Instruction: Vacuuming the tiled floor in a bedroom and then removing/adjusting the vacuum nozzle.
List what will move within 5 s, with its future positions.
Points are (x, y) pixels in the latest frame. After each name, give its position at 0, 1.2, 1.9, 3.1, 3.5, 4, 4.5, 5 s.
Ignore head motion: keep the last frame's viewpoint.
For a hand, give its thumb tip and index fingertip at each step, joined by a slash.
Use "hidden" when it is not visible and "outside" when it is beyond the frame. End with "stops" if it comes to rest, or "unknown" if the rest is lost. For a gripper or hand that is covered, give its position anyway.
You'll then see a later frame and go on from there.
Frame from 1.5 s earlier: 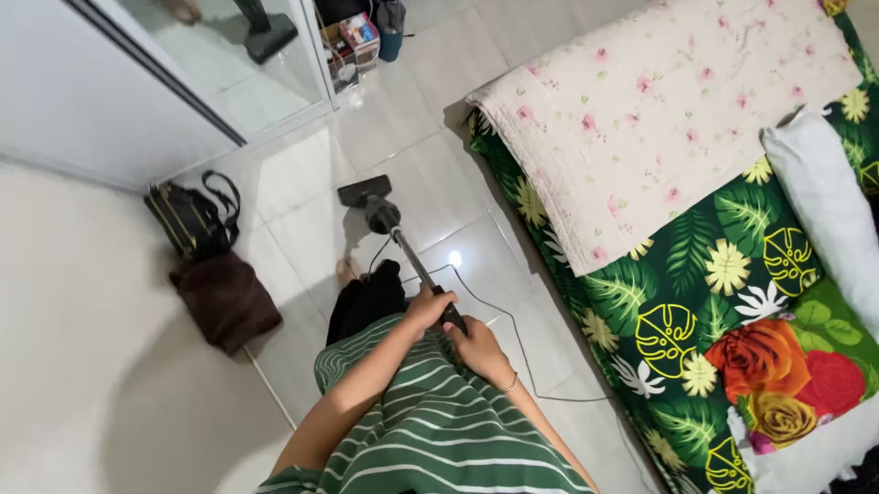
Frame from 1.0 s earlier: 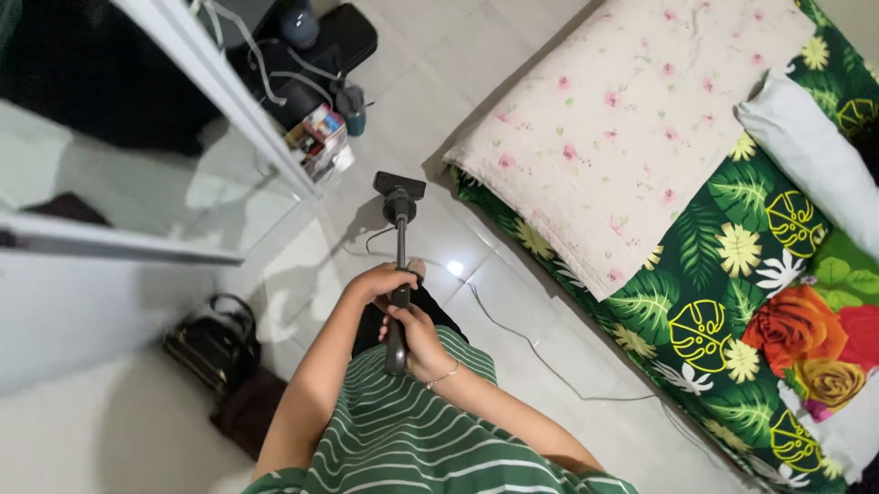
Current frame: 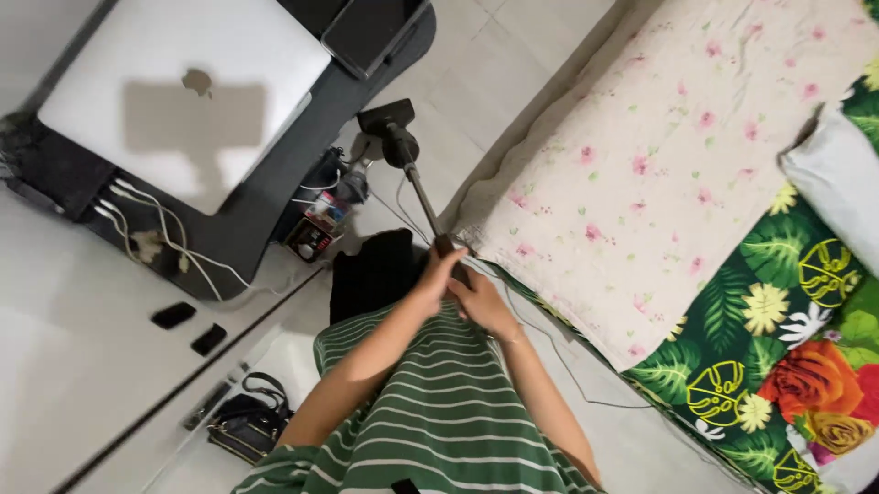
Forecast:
black corded stick vacuum: (416, 184) (437, 159) (472, 96) (516, 137) (565, 74) outside outside outside
left hand: (463, 253)/(447, 245) (511, 228)/(488, 225) (511, 189)/(491, 181) (522, 241)/(491, 238) (564, 162)/(533, 156) (612, 47)/(599, 75) outside outside
right hand: (448, 279)/(447, 280) (513, 244)/(516, 250) (499, 195)/(500, 197) (517, 231)/(519, 240) (555, 153)/(547, 160) (635, 27)/(623, 39) outside outside

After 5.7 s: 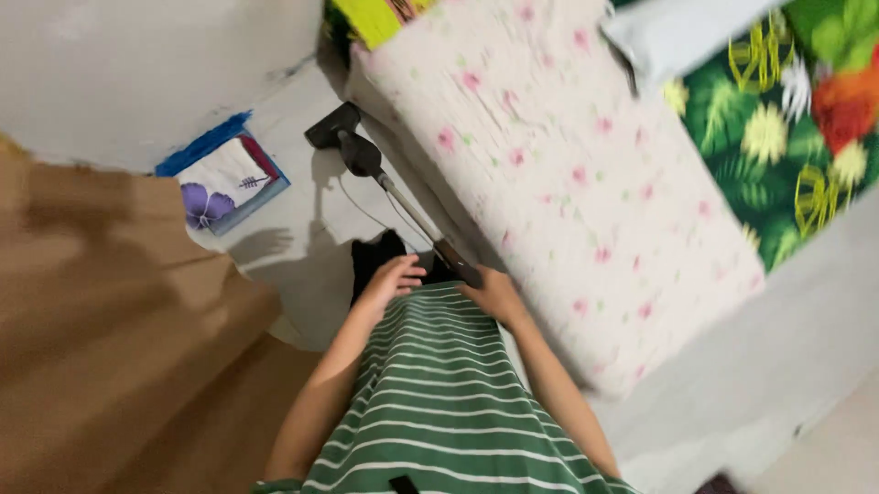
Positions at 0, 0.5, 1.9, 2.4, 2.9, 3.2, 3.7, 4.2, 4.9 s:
black corded stick vacuum: (396, 195) (382, 243) (414, 252) (399, 162) (431, 213) (507, 326) (560, 420) (463, 303) (449, 346)
left hand: (407, 259)/(417, 258) (340, 275)/(351, 276) (308, 290)/(318, 291) (303, 290)/(312, 291) (317, 292)/(324, 294) (362, 308)/(366, 309) (418, 363)/(419, 361) (367, 383)/(369, 379) (388, 423)/(382, 423)
right hand: (461, 288)/(472, 277) (481, 356)/(480, 342) (464, 393)/(475, 370) (457, 257)/(464, 247) (477, 321)/(483, 302) (574, 468)/(577, 440) outside (570, 380)/(566, 359) (573, 403)/(565, 389)

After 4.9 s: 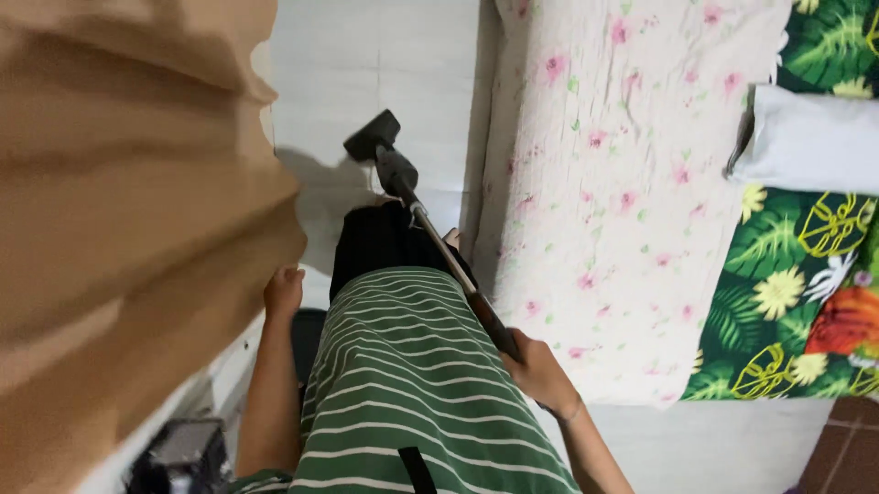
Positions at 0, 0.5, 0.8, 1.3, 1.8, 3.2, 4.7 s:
black corded stick vacuum: (427, 226) (350, 148) (359, 177) (345, 277) (358, 320) (448, 487) outside
left hand: (302, 267)/(296, 264) (352, 344)/(351, 338) (355, 353)/(354, 348) (350, 345)/(352, 340) (386, 373)/(387, 365) outside outside
right hand: (501, 355)/(500, 341) (384, 257)/(394, 256) (426, 289)/(435, 293) (459, 362)/(460, 346) (480, 364)/(485, 359) outside outside

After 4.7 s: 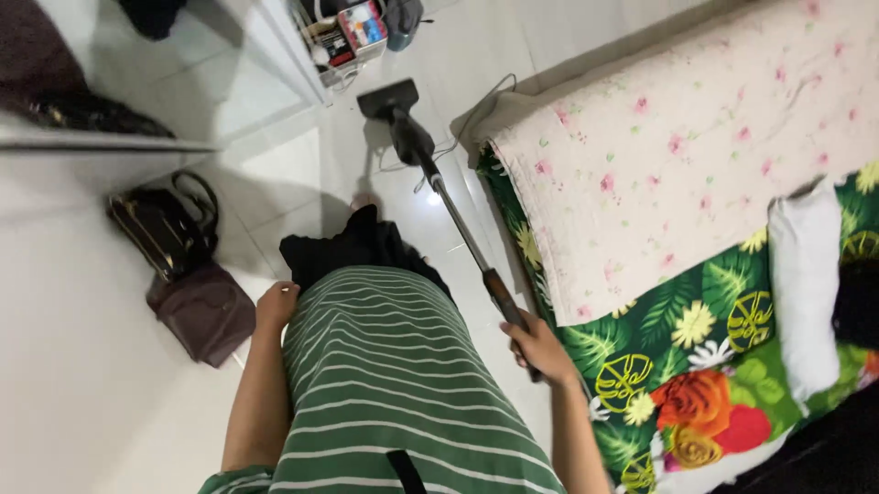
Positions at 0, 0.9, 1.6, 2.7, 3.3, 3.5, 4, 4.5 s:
black corded stick vacuum: (442, 195) (389, 325) (351, 398) (324, 440) (357, 488) outside outside outside
left hand: (298, 284)/(293, 285) (347, 408)/(344, 405) (292, 445)/(293, 440) (308, 461)/(312, 453) (428, 483)/(431, 476) (449, 482)/(452, 473) outside/(477, 492) (495, 476)/(497, 464)
right hand: (501, 326)/(506, 331) (484, 411)/(488, 403) outside/(468, 490) outside outside/(475, 489) outside outside outside

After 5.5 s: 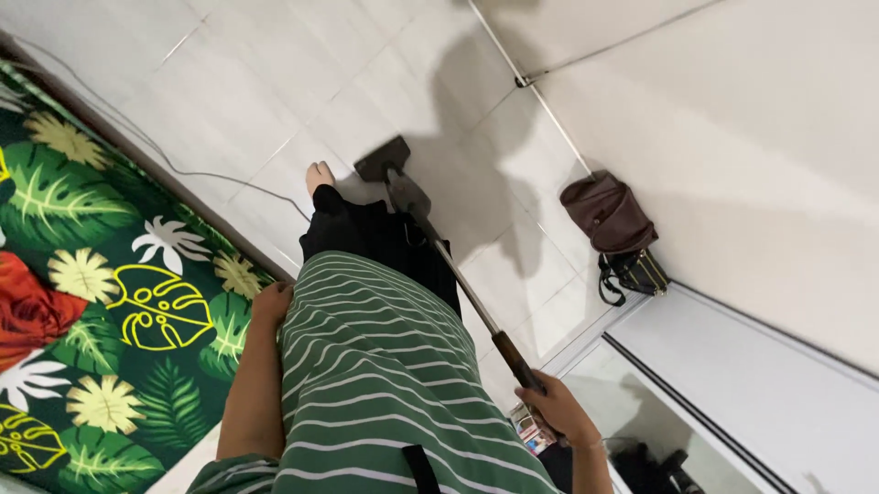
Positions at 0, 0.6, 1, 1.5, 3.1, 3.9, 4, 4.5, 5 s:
black corded stick vacuum: (444, 255) (288, 86) (385, 180) outside hidden outside outside outside outside
left hand: (292, 285)/(289, 286) (264, 280)/(264, 281) (215, 239)/(221, 244) (218, 177)/(222, 186) outside unknown
right hand: (518, 392)/(517, 384) (368, 213)/(374, 215) (451, 338)/(459, 332) (408, 61)/(415, 80) unknown

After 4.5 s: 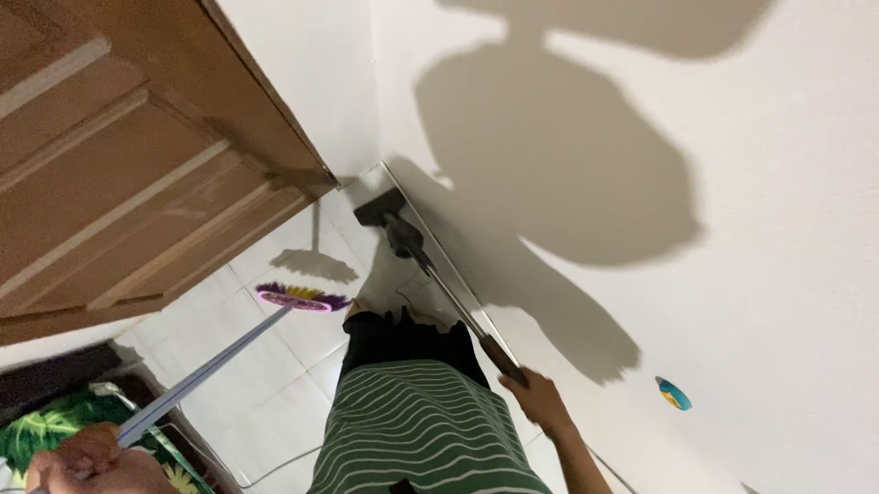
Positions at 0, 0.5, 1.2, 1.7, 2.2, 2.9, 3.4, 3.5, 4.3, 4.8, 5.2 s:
black corded stick vacuum: (435, 277) (425, 278) (419, 373) (374, 397) (382, 319) (378, 370) (303, 329) (300, 347) (204, 416) outside outside
purple and yellow broom with blue handle: (295, 301) (336, 264) (362, 225) (365, 192) stops
left hand: (55, 456)/(97, 477) (45, 304)/(79, 336) (300, 118)/(301, 127) (335, 31)/(332, 24) (309, 204)/(292, 172) (249, 417)/(248, 414) (238, 454)/(236, 449) (228, 460)/(226, 456) outside (165, 463)/(165, 458) (208, 441)/(209, 433)
right hand: (502, 377)/(510, 387) (475, 397)/(482, 395) outside outside (401, 465)/(411, 467) outside (363, 442)/(376, 448) (360, 469)/(372, 474) outside outside outside

